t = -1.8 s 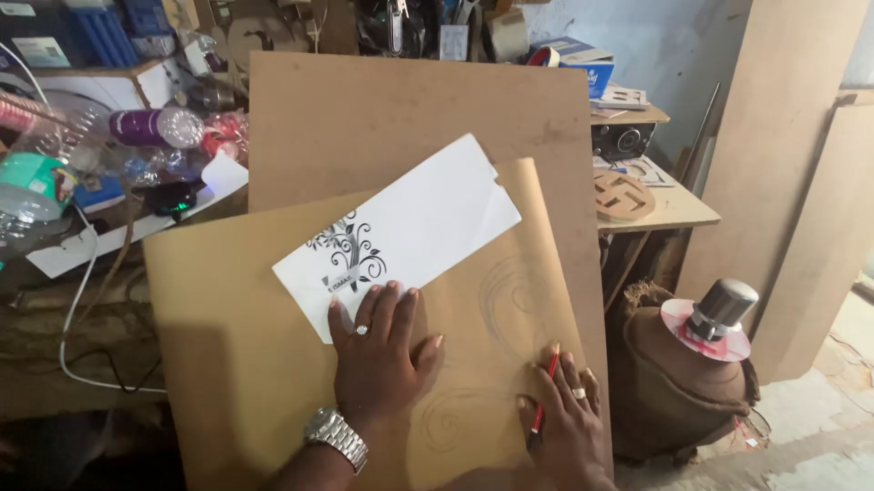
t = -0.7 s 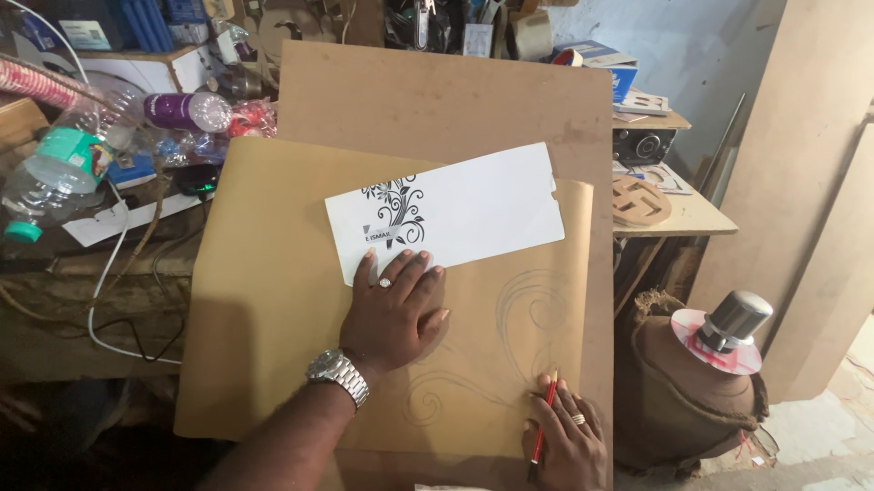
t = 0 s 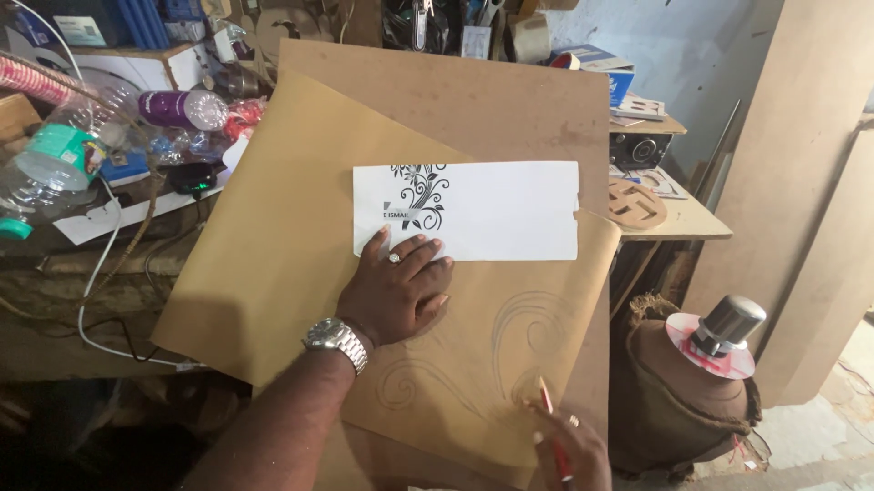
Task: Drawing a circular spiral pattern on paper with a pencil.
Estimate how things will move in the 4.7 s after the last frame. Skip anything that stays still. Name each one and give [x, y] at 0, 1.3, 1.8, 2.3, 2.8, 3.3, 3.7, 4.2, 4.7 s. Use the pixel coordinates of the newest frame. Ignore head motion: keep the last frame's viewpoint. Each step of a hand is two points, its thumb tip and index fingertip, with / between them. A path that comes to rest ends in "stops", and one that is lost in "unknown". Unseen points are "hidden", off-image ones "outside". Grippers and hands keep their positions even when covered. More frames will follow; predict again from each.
large tan drawing paper: [388, 276] [401, 290] stops
red and black pencil: [554, 430] [569, 329] [569, 325] stops
right hand: [540, 432]/[535, 405] [552, 325]/[549, 311] [554, 319]/[551, 309] stops

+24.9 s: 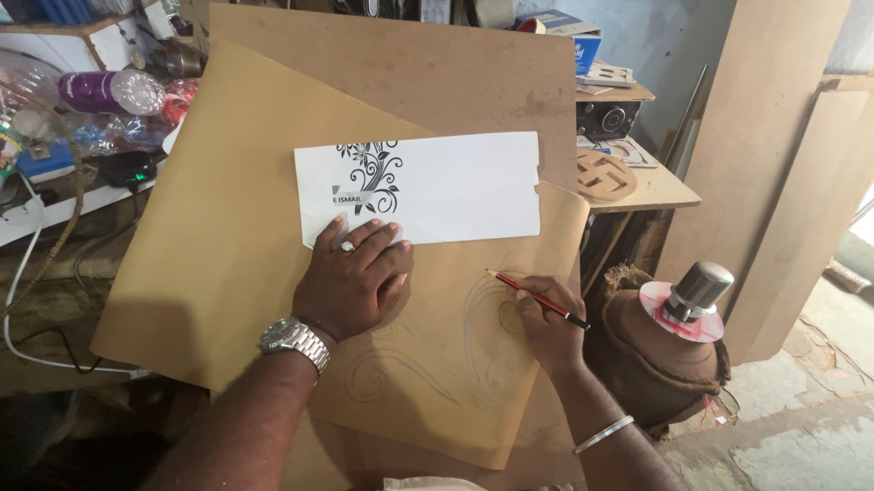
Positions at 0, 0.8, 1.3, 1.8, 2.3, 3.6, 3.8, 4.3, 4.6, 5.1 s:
red and black pencil: [538, 299] [541, 296] [544, 295] [539, 295] [540, 296] [541, 296] [538, 297] [540, 296] [542, 299] [530, 321]
right hand: [524, 292]/[521, 285] [526, 289]/[524, 280] [531, 287]/[527, 280] [524, 288]/[521, 281] [526, 288]/[524, 281] [526, 287]/[524, 280] [521, 288]/[520, 282] [527, 290]/[524, 283] [528, 293]/[524, 284] [516, 316]/[514, 304]

